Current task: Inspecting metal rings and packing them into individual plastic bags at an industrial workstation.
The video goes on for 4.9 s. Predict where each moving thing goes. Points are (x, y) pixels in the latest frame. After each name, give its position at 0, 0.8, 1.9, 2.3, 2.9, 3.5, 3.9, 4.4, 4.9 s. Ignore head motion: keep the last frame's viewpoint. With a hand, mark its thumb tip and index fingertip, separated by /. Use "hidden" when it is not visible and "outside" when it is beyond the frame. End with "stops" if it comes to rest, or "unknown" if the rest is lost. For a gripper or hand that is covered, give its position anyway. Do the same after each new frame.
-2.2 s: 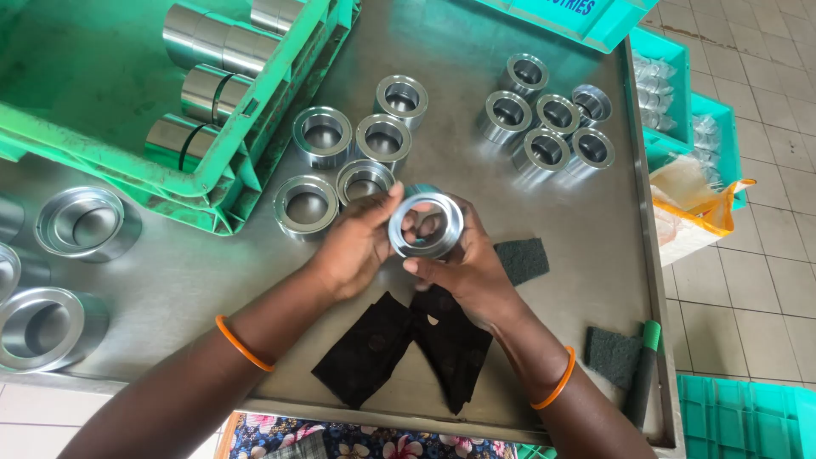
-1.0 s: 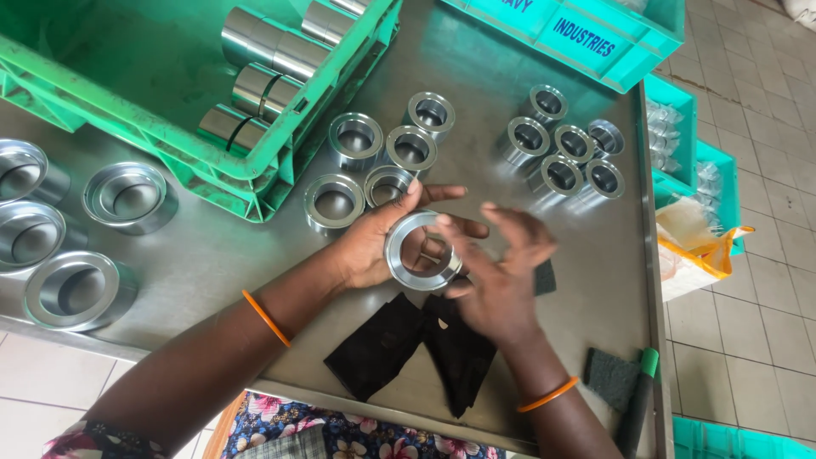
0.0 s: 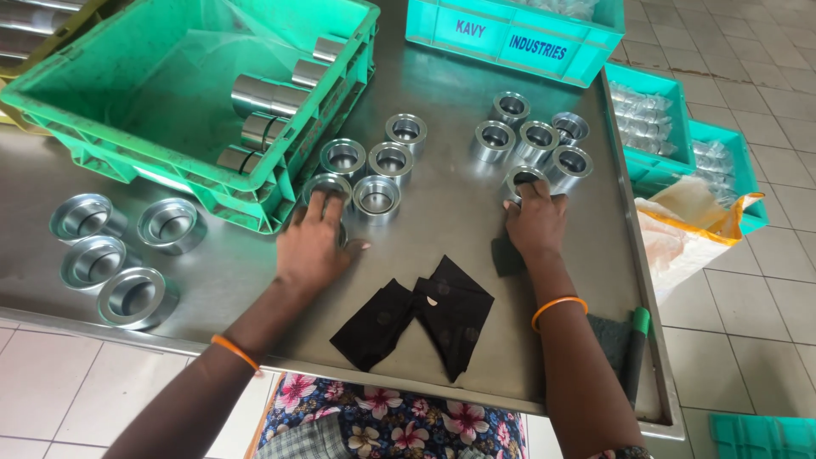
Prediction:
shiny metal ring: (326, 235) (354, 200) stops
shiny metal ring: (525, 186) (471, 220) (459, 212) (464, 213) (427, 210) (427, 204) (418, 218) (411, 236) (400, 204)
shiny metal ring: (493, 140) (493, 140) (493, 140) (493, 140) (493, 140) (493, 140) (493, 140) (510, 147) (455, 220)
shiny metal ring: (326, 194) (367, 163) stops
shiny metal ring: (342, 161) (384, 133) stops
shiny metal ring: (376, 199) (376, 199) (376, 199) (376, 199) (376, 199) (376, 199) (376, 199) (405, 191) (417, 166)
shiny metal ring: (390, 162) (390, 162) (390, 162) (390, 162) (390, 162) (390, 162) (390, 162) (416, 158) (432, 136)
shiny metal ring: (405, 133) (405, 133) (405, 133) (405, 133) (405, 133) (405, 133) (405, 133) (427, 129) (440, 108)
left hand: (366, 248)/(339, 194) (466, 260)/(470, 243) (461, 251)/(465, 233) (464, 255)/(464, 231) (406, 191)/(418, 200) (397, 176)/(447, 178) (427, 204)/(430, 171) (427, 252)/(429, 225) (448, 221)/(467, 222)
right hand: (508, 207)/(520, 189) (472, 230)/(462, 204) (467, 228)/(456, 198) (470, 228)/(465, 189) (443, 228)/(448, 188) (451, 240)/(445, 218) (431, 277)/(417, 259) (497, 176)/(508, 149) (471, 218)/(463, 190)

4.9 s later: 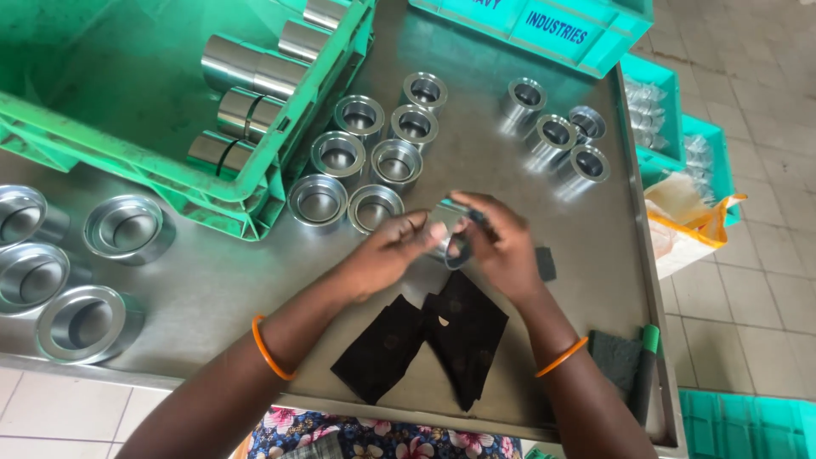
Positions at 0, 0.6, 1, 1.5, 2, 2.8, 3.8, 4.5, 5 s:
shiny metal ring: (454, 233) (479, 218) (482, 216) (467, 218) (454, 214) (451, 221) (488, 280) (480, 281) (475, 282)
dark green scouring pad: (542, 264) (542, 264) (542, 264) (542, 264) (542, 264) (542, 264) (503, 259) hidden hidden
left hand: (443, 232)/(460, 229) (468, 267)/(471, 245) (473, 268)/(472, 243) (472, 269)/(469, 227) (465, 262)/(467, 221) (466, 273)/(464, 238) (499, 317)/(484, 291) (490, 293)/(490, 267) (484, 305)/(483, 281)
right hand: (464, 224)/(457, 193) (456, 238)/(451, 207) (456, 233)/(450, 206) (459, 226)/(442, 209) (461, 230)/(445, 218) (468, 242)/(450, 237) (522, 196)/(457, 203) (435, 275)/(409, 236) (439, 254)/(414, 224)

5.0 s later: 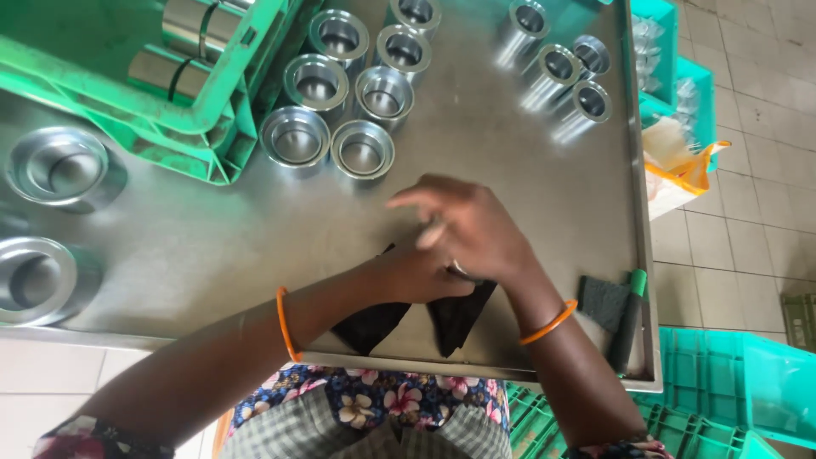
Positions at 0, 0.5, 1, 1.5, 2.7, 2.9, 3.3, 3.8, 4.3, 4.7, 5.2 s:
shiny metal ring: (459, 270) (465, 261) (473, 259) (465, 255) (453, 265) (462, 260) (458, 256) (466, 258) (470, 184) (476, 208) (477, 202)
dark green scouring pad: hidden hidden hidden hidden hidden hidden hidden hidden (471, 259) (465, 244) (465, 244)
left hand: (464, 291)/(464, 264) (461, 286)/(458, 270) (471, 288)/(472, 267) (463, 284)/(466, 260) (455, 288)/(460, 269) (456, 290)/(458, 265) (451, 285)/(459, 258) (458, 288)/(466, 253) (468, 233)/(483, 205) (479, 251)/(488, 214) (477, 242)/(480, 223)
right hand: (423, 245)/(393, 202) (455, 196)/(420, 201) (479, 179)/(440, 193) (470, 174)/(433, 187) (419, 206)/(409, 187) (460, 186)/(437, 188) (459, 175)/(430, 187) (468, 179)/(441, 192) (480, 210)/(476, 188) (459, 222)/(446, 192) (475, 203)/(475, 160)

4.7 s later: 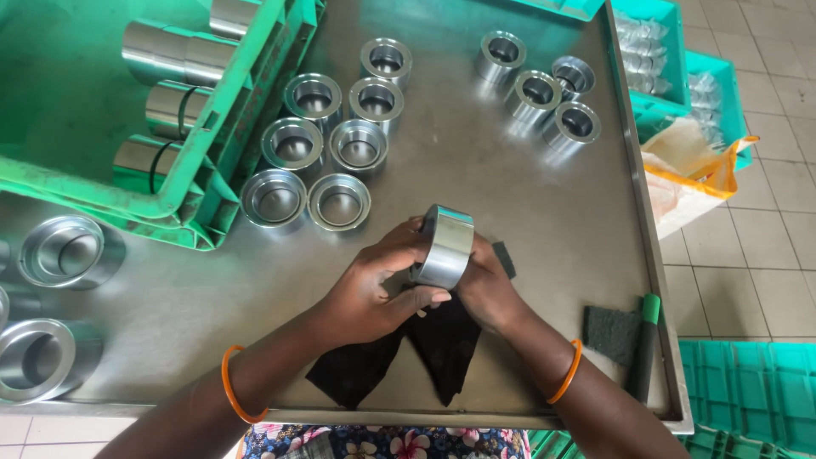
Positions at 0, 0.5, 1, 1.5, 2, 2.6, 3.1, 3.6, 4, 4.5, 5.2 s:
shiny metal ring: (339, 204) (339, 204) (339, 204) (339, 204) (339, 204) (339, 204) (339, 204) (339, 204) (331, 170) (343, 162) (343, 162)
shiny metal ring: (444, 247) (443, 242) (448, 246) (440, 241) (409, 220) (403, 256) (348, 254) (333, 245) (322, 224) (321, 209) (321, 209)
shiny metal ring: (574, 126) (574, 126) (574, 126) (574, 126) (574, 126) (574, 126) (574, 126) (574, 126) (500, 198) (268, 340) (193, 233)
shiny metal ring: (357, 147) (357, 147) (357, 147) (357, 147) (357, 147) (357, 147) (357, 147) (357, 147) (366, 131) (375, 124) (375, 124)
shiny metal ring: (376, 102) (376, 102) (376, 102) (376, 102) (376, 102) (376, 102) (376, 102) (376, 102) (374, 91) (382, 84) (382, 84)
shiny metal ring: (385, 62) (385, 62) (385, 62) (385, 62) (385, 62) (385, 62) (385, 62) (385, 62) (365, 53) (373, 44) (373, 44)
left hand: (443, 297)/(447, 257) (444, 285)/(448, 263) (448, 286)/(452, 262) (437, 275)/(443, 247) (358, 195)/(403, 201) (376, 204)/(412, 177) (379, 266)/(370, 236) (354, 262)/(353, 212) (355, 252)/(352, 187) (403, 276)/(408, 245) (404, 282)/(404, 257)
right hand: (436, 259)/(419, 230) (447, 238)/(436, 197) (440, 250)/(429, 219) (472, 238)/(448, 191) (428, 242)/(433, 192) (402, 314)/(379, 262) (473, 191)/(479, 165) (476, 182)/(530, 136) (503, 188)/(523, 172) (429, 221)/(411, 188) (408, 235)/(394, 197)

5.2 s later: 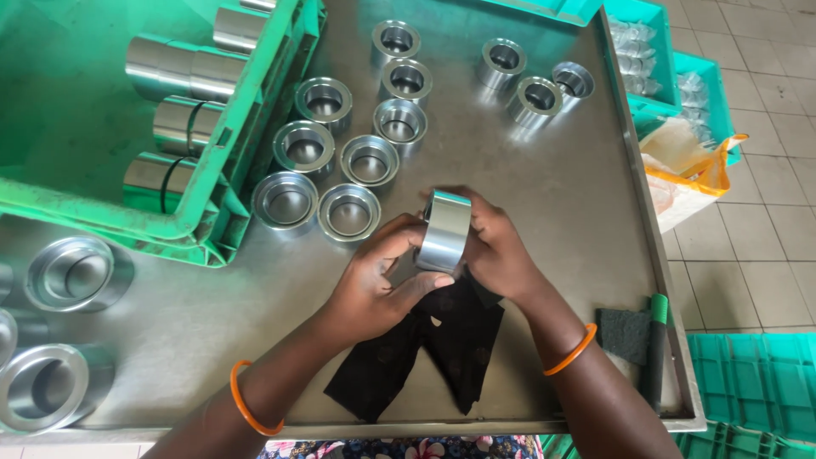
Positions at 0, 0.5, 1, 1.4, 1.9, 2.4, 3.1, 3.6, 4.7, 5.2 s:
shiny metal ring: (445, 231) hidden hidden hidden hidden hidden hidden hidden hidden (136, 418)
left hand: (446, 282)/(445, 256) (448, 284)/(446, 251) (452, 287)/(445, 246) (452, 287)/(445, 245) (416, 232)/(427, 228) (350, 195)/(395, 205) (325, 190)/(396, 183) (354, 199)/(400, 179) (353, 202)/(391, 198) (351, 192)/(381, 186)
right hand: (441, 235)/(428, 197) (442, 231)/(435, 187) (440, 240)/(430, 191) (440, 233)/(438, 187) (436, 220)/(433, 185) (423, 240)/(410, 185) (391, 285)/(375, 256) (361, 340)/(350, 283) (363, 309)/(371, 231) (363, 327)/(357, 266)

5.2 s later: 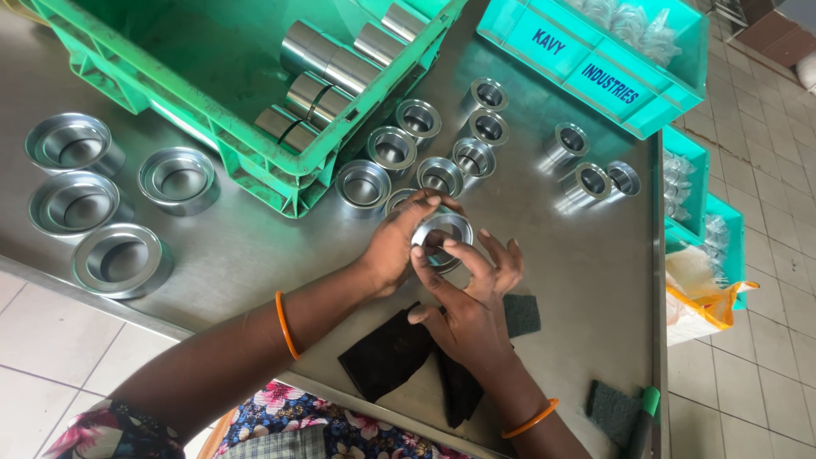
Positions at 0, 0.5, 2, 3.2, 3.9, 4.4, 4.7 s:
shiny metal ring: (442, 241) (420, 234) (445, 261) (422, 227) (427, 232) (420, 272) (416, 257)
black cloth piece: (386, 354) (386, 354) (443, 236) (405, 325) (399, 351) (407, 346) (407, 346)
left hand: (430, 199)/(453, 204) (411, 186)/(450, 199) (435, 210)/(455, 225) (416, 176)/(454, 197) (422, 183)/(458, 203) (436, 293)/(430, 260) (435, 287)/(435, 252)
right hand: (400, 313)/(413, 260) (457, 285)/(483, 295) (450, 265)/(439, 243) (398, 315)/(399, 306) (405, 331)/(414, 325) (510, 233)/(514, 234) (560, 225)/(589, 201)

